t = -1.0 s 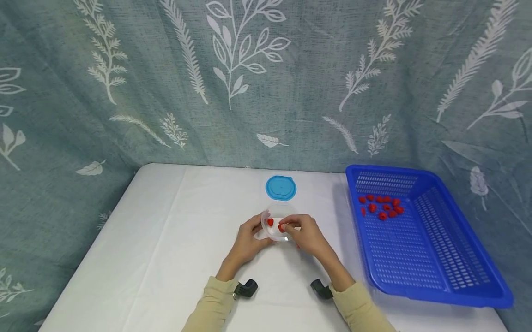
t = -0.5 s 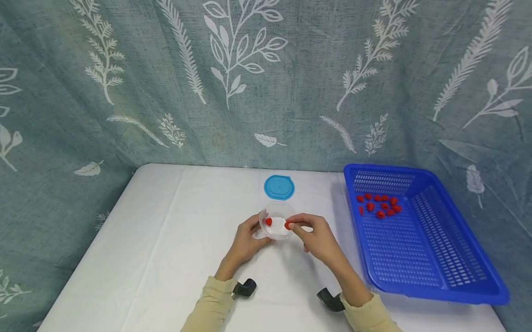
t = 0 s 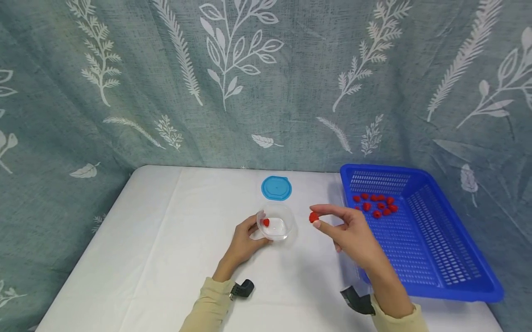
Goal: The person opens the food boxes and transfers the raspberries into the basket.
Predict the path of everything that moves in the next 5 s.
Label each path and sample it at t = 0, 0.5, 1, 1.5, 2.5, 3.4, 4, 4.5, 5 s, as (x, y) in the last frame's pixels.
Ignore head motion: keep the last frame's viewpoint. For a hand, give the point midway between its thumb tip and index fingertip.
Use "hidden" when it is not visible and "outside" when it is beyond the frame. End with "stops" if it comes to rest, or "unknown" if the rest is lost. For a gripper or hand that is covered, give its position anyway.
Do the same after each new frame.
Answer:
red raspberry: (313, 218) (363, 185) (380, 176) (376, 184) (372, 200) stops
right hand: (315, 214) (364, 184) (382, 177) (377, 185) (375, 200) (336, 184) (288, 204) (278, 210) (275, 221)

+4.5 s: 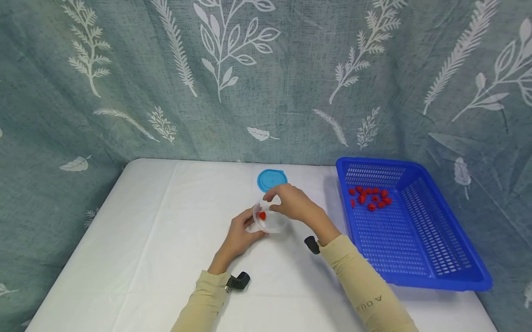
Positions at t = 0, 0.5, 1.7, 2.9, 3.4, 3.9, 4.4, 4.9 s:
red raspberry: (262, 216) (262, 216) (260, 217) (271, 194) (288, 181) (326, 160) (357, 166) (371, 188)
right hand: (274, 204) (272, 215) (267, 216) (276, 195) (293, 183) (330, 162) (360, 167) (372, 188)

